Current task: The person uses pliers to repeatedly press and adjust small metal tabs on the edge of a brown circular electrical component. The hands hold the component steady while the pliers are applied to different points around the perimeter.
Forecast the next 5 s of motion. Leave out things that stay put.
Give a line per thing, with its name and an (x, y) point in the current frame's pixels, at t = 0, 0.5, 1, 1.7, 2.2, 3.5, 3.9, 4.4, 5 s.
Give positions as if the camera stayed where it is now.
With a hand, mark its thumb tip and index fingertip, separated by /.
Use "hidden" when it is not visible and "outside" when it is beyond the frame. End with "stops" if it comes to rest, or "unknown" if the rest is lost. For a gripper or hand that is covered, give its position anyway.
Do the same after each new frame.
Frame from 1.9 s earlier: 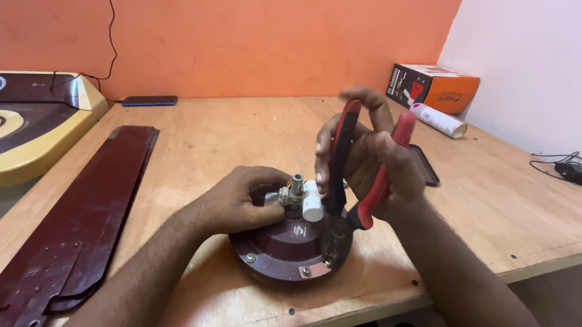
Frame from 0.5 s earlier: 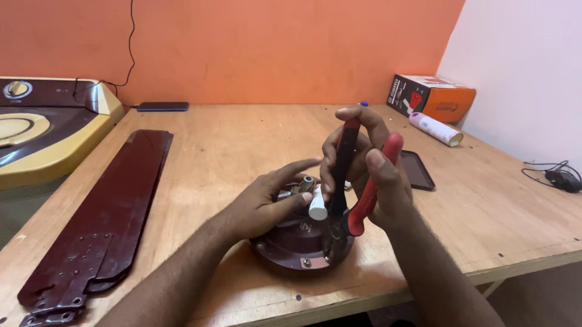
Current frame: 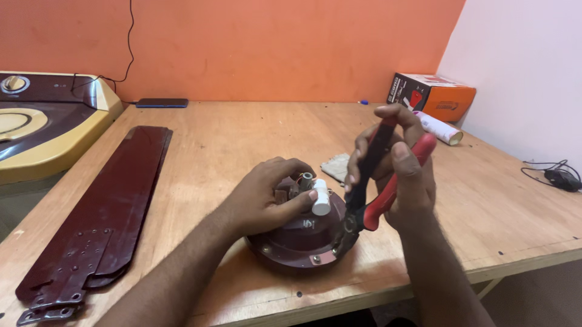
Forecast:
red and black pliers: (370, 193) (374, 190) (374, 192) (379, 179) (338, 151) (318, 142) (344, 158) (356, 177) (332, 199)
brown round ceiling fan motor: (300, 228) (300, 229) (297, 231) (290, 235) (282, 246) (282, 248) (273, 249) (264, 251) (262, 252)
left hand: (312, 198)/(309, 177) (312, 189)/(314, 168) (308, 185)/(314, 180) (303, 194)/(301, 187) (305, 196)/(289, 194) (296, 195)/(286, 190) (283, 199)/(264, 184) (273, 203)/(259, 189) (274, 202)/(265, 190)
right hand: (398, 148)/(382, 112) (402, 148)/(383, 112) (400, 149)/(383, 113) (398, 135)/(400, 112) (339, 113)/(347, 95) (316, 120)/(331, 95) (353, 131)/(343, 100) (385, 156)/(330, 81) (359, 171)/(301, 99)

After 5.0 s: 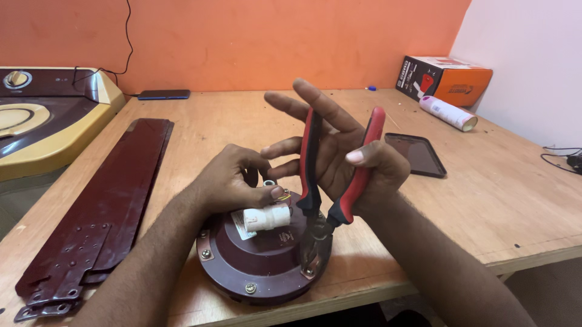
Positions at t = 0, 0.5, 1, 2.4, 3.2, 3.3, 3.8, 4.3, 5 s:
red and black pliers: (332, 191) (327, 198) (329, 197) (330, 136) (366, 132) (367, 132) (369, 132) (371, 134) (376, 136)
brown round ceiling fan motor: (265, 246) (264, 248) (264, 247) (292, 262) (291, 222) (285, 207) (284, 206) (285, 205) (291, 202)
left hand: (275, 195)/(266, 183) (270, 200)/(269, 184) (278, 197)/(270, 186) (302, 213)/(276, 206) (299, 176)/(283, 175) (292, 165)/(278, 163) (287, 164)/(277, 151) (289, 169)/(264, 150) (294, 163)/(275, 171)
right hand: (359, 159)/(296, 84) (350, 173)/(295, 111) (342, 176)/(322, 147) (327, 113)/(320, 106) (365, 103)/(359, 100) (365, 104)/(360, 102) (370, 102)/(362, 98) (371, 103)/(362, 97) (395, 123)/(377, 35)

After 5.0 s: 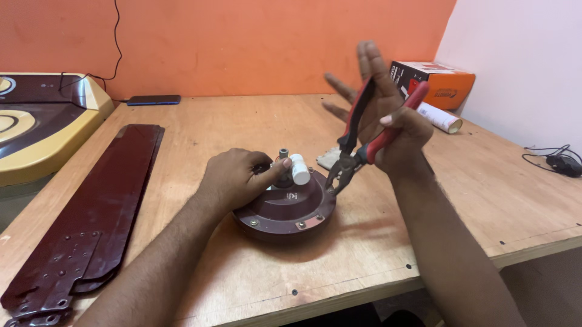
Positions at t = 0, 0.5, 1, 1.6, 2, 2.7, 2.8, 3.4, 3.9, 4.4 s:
red and black pliers: (367, 138) (346, 156) (345, 159) (347, 157) (345, 159) (339, 160) (340, 159) (343, 138) (336, 132) (349, 141)
left hand: (287, 166)/(268, 174) (288, 166)/(268, 173) (289, 167)/(268, 173) (289, 167)/(270, 176) (289, 168)/(269, 175) (289, 167)/(297, 145) (290, 166)/(293, 152) (291, 172)/(285, 157) (293, 167)/(283, 157) (279, 164)/(265, 146)
right hand: (386, 125)/(367, 41) (367, 143)/(324, 60) (363, 148)/(322, 63) (369, 150)/(324, 62) (361, 151)/(321, 72) (348, 147)/(351, 51) (349, 144)/(339, 53) (342, 114)/(344, 70) (337, 107)/(346, 69) (352, 115)/(355, 80)

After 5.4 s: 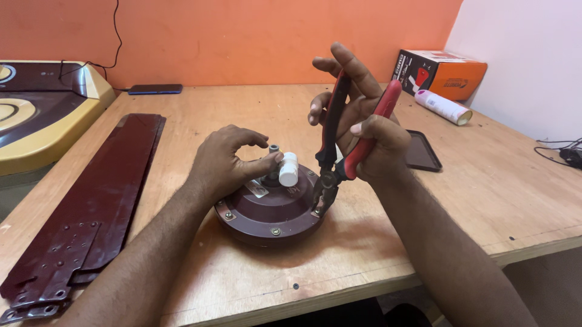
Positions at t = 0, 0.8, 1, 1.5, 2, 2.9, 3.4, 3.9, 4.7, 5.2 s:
red and black pliers: (345, 148) (342, 153) (340, 154) (341, 154) (339, 153) (343, 151) (347, 142) (343, 130) (356, 131) (341, 141)
left hand: (278, 163)/(262, 145) (278, 164)/(263, 146) (278, 164)/(263, 146) (278, 164)/(262, 146) (279, 164)/(263, 147) (280, 161)/(267, 157) (281, 161)/(263, 164) (282, 162)/(263, 167) (273, 159)/(244, 147) (273, 159)/(252, 157)
right hand: (364, 136)/(335, 46) (355, 138)/(326, 80) (355, 142)/(321, 75) (354, 145)/(316, 67) (352, 138)/(331, 52) (347, 132)/(333, 79) (346, 117)/(344, 75) (339, 103)/(350, 69) (377, 111)/(348, 56) (357, 121)/(327, 67)

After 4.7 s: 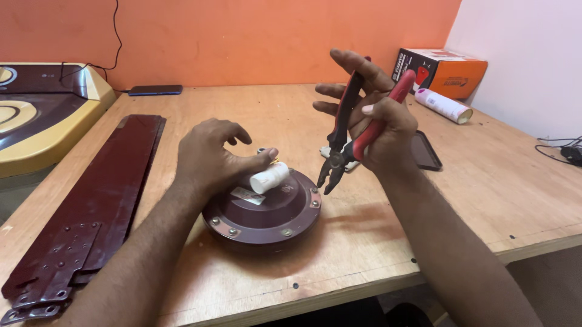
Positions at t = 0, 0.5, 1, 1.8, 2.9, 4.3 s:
red and black pliers: (354, 129) (339, 140) (341, 140) (336, 141) (337, 131) (327, 147)
left hand: (271, 159)/(242, 147) (271, 159)/(250, 157) (272, 161)/(251, 157) (273, 162)/(253, 157) (284, 165)/(254, 173) (272, 156)/(252, 161)
right hand: (374, 109)/(345, 54) (354, 120)/(324, 65) (355, 119)/(324, 69) (345, 122)/(339, 49) (341, 109)/(344, 61) (343, 135)/(303, 67)

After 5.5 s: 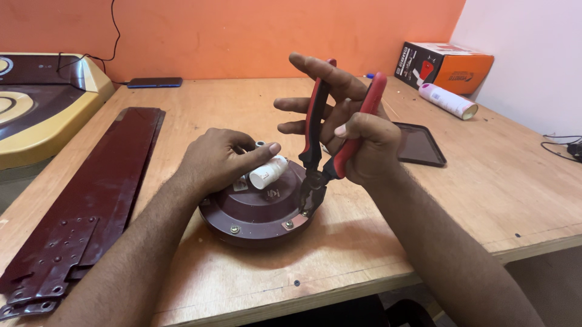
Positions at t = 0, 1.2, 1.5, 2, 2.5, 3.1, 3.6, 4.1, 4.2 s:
right hand: (350, 136)/(306, 63) (348, 97)/(301, 70) (356, 92)/(300, 67) (324, 114)/(301, 69) (326, 133)/(318, 43) (328, 133)/(318, 43) (317, 122)/(316, 63) (334, 134)/(322, 65) (334, 133)/(322, 65)

